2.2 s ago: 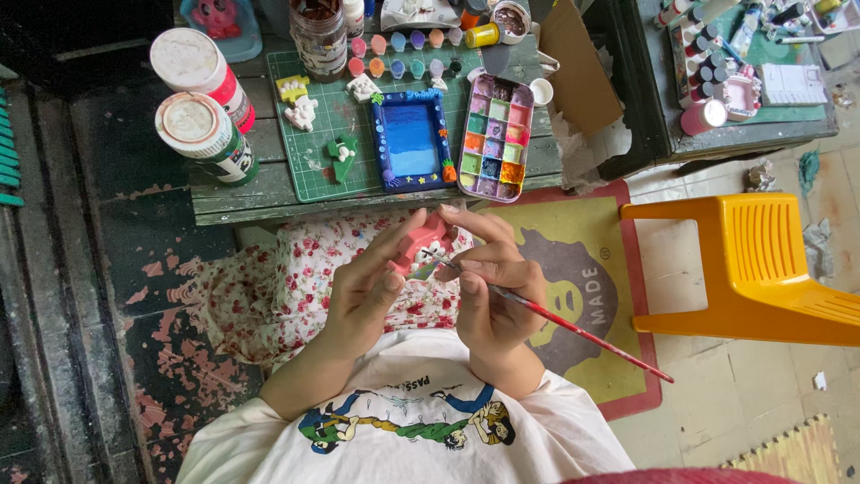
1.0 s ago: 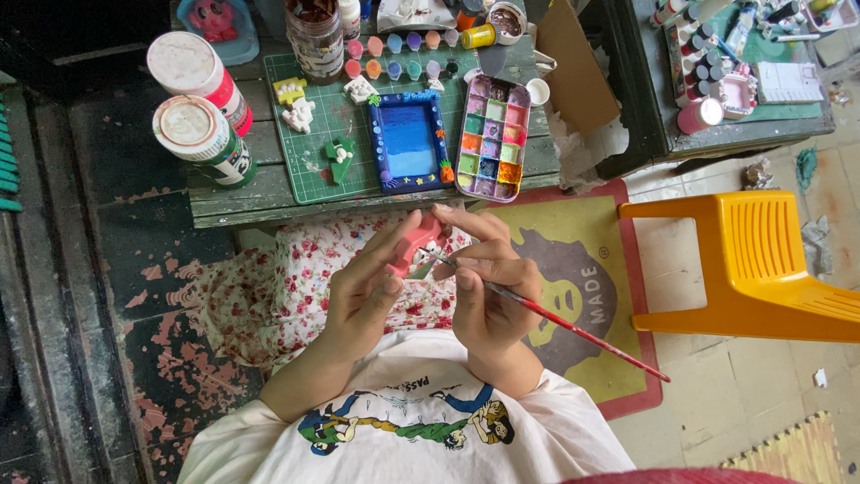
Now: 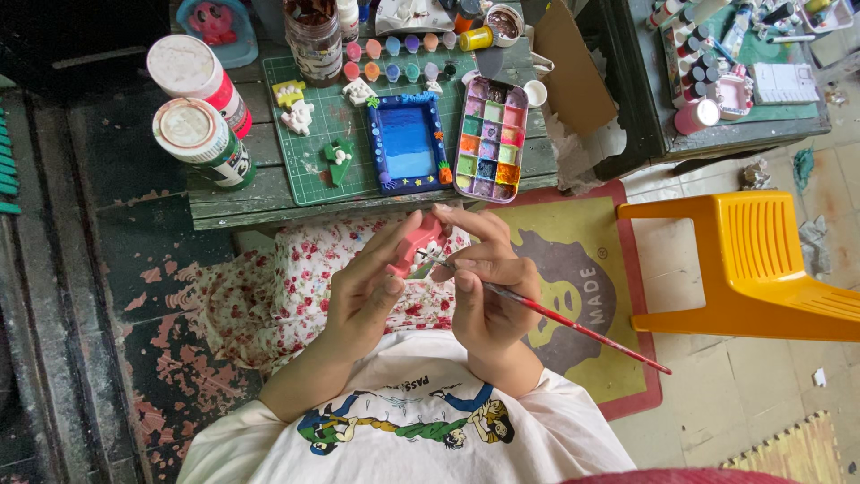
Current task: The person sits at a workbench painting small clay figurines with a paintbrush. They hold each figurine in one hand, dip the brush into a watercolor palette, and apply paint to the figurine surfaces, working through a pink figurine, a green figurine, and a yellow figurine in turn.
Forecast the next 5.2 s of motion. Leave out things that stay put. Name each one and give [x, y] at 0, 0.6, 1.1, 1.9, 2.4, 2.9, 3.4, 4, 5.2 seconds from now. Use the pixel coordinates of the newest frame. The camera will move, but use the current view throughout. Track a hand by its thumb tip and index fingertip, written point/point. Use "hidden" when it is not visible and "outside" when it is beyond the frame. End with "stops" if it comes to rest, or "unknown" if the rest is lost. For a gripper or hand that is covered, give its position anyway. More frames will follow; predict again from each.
pink star-shaped clay figurine: [421, 247] [421, 249] [420, 249] [421, 250] [426, 250] [427, 251] [427, 254] [429, 252] [375, 213]
red-handled paintbrush: [552, 316] [551, 316] [554, 314] [559, 294] [560, 299] [561, 302] [561, 304] [562, 304] [516, 272]
left hand: [399, 283]/[410, 224] [397, 284]/[410, 226] [399, 286]/[411, 230] [393, 278]/[409, 221] [409, 292]/[412, 223] [410, 293]/[414, 225] [409, 295]/[413, 227] [410, 295]/[413, 227] [344, 220]/[369, 182]
right hand: [465, 265]/[475, 268] [464, 262]/[474, 265] [468, 266]/[479, 266] [495, 262]/[498, 260] [492, 262]/[498, 263] [486, 261]/[492, 262] [484, 265]/[493, 263] [486, 262]/[494, 263] [489, 214]/[475, 199]

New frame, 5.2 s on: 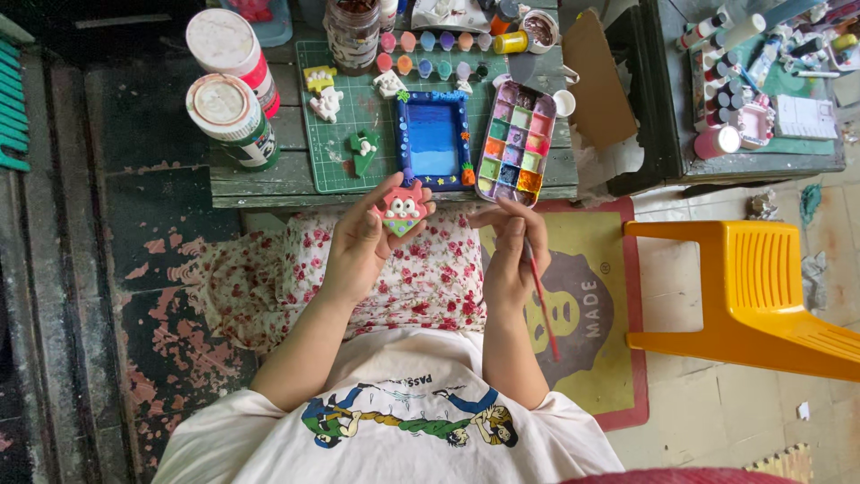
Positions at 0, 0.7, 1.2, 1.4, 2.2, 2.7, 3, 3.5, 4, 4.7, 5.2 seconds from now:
pink star-shaped clay figurine: [402, 210] [367, 179] [409, 160] [426, 158] [424, 158] [429, 155] [427, 159] [426, 160] [444, 164] [443, 245] [436, 253]
red-handled paintbrush: [537, 282] [472, 245] [605, 138] [593, 126] [574, 116] [612, 137] [583, 116] [576, 113] [615, 174] [558, 322] [547, 329]
left hand: [372, 214]/[398, 177] [337, 181]/[356, 152] [382, 158]/[404, 137] [401, 155]/[421, 135] [399, 156]/[417, 138] [401, 155]/[421, 131] [400, 160]/[420, 136] [399, 160]/[419, 138] [414, 170]/[435, 139] [399, 258]/[437, 211] [394, 269]/[429, 222]
right hand: [516, 222]/[503, 205] [463, 205]/[457, 198] [582, 118]/[582, 113] [573, 102]/[571, 105] [555, 99]/[557, 105] [597, 113]/[588, 109] [561, 86]/[563, 94] [555, 85]/[558, 93] [585, 151]/[586, 153] [512, 289]/[530, 285] [504, 294]/[524, 290]

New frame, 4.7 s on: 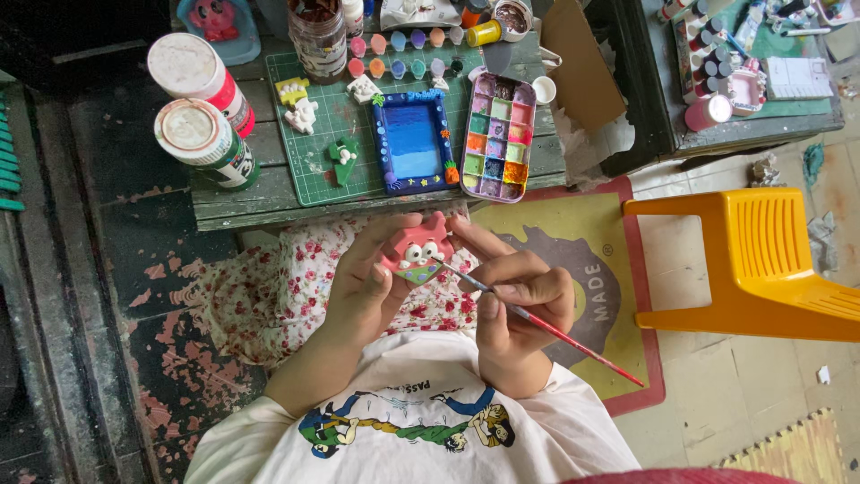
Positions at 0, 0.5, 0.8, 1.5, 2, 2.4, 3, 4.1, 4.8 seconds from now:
right hand: [490, 293]/[510, 286] [482, 298]/[504, 292] [483, 298]/[505, 293] [485, 298]/[502, 292] [484, 298]/[502, 292] [483, 297]/[501, 290] [476, 304]/[498, 294] stops

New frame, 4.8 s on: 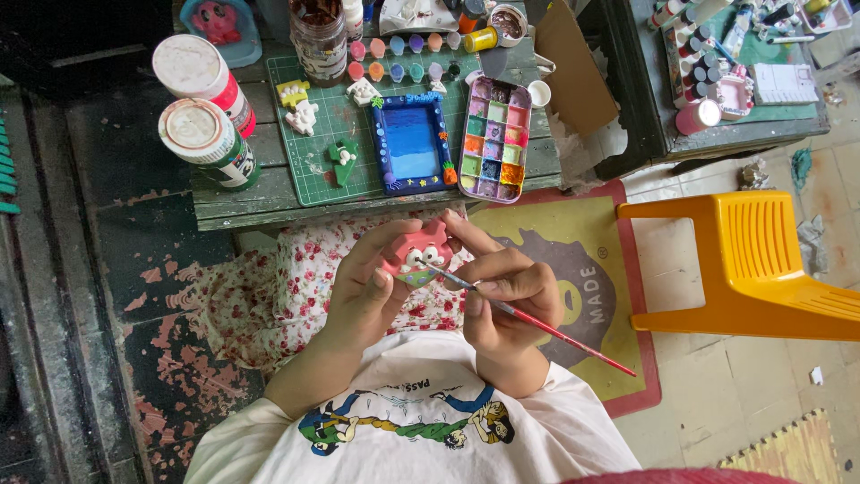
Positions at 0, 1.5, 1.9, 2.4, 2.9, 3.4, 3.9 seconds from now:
pink star-shaped clay figurine: [419, 254] [418, 255] [418, 254] [419, 254] [418, 254] [418, 253] [349, 206]
red-handled paintbrush: [527, 319] [534, 317] [536, 318] [537, 319] [539, 320] [546, 307] [513, 254]
left hand: [378, 275]/[413, 225] [374, 278]/[413, 228] [376, 278]/[412, 226] [377, 278]/[413, 227] [376, 279]/[412, 228] [376, 275]/[412, 224] [315, 215]/[340, 183]
right hand: [474, 290]/[493, 284] [485, 291]/[502, 284] [492, 292]/[505, 283] [491, 290]/[506, 284] [489, 292]/[506, 285] [506, 286]/[518, 278] [498, 221]/[475, 218]

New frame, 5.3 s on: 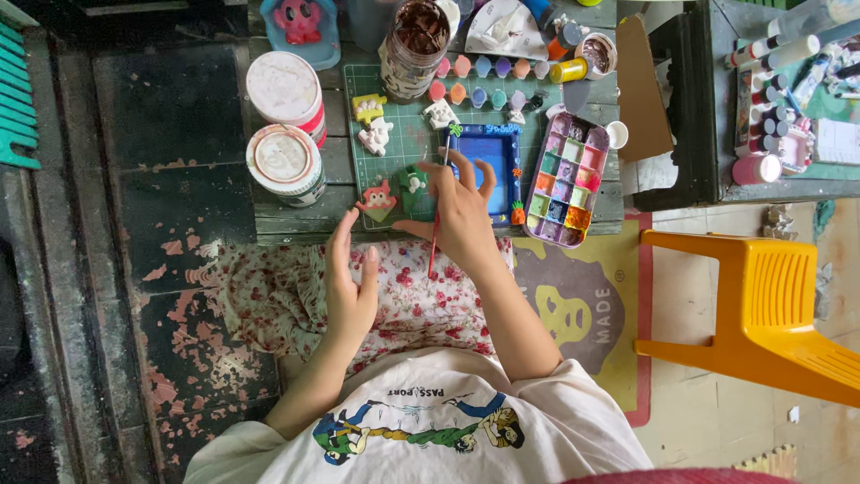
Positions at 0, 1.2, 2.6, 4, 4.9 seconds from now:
red-handled paintbrush: [439, 208] [489, 258] [641, 161] [630, 387] [629, 400]
green clay figurine: [417, 191] [428, 233] [479, 210] [502, 306] [497, 313]
left hand: [373, 251]/[351, 216] [401, 221]/[444, 195] [473, 192]/[499, 175] [488, 297]/[535, 257] [481, 304]/[529, 264]
right hand: [396, 228]/[422, 167] [416, 271]/[489, 221] [620, 147]/[627, 144] [586, 356]/[612, 360] [585, 366]/[606, 371]

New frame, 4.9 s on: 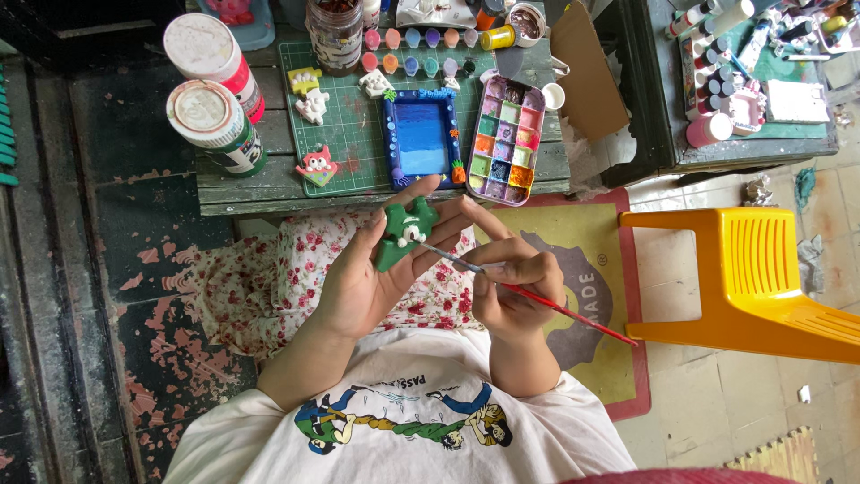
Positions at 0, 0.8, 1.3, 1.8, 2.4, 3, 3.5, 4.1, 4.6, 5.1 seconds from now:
red-handled paintbrush: [527, 293] [545, 308] [525, 324] [523, 321] [527, 320] [554, 280] [548, 305] [539, 310] [534, 314] [530, 311]
right hand: [482, 265]/[504, 268] [490, 274]/[508, 271] [466, 278]/[489, 279] [467, 277]/[488, 279] [470, 279]/[492, 279] [490, 257]/[504, 253] [478, 265]/[486, 263] [470, 262]/[480, 266] [466, 263]/[479, 266] [460, 259]/[474, 262]

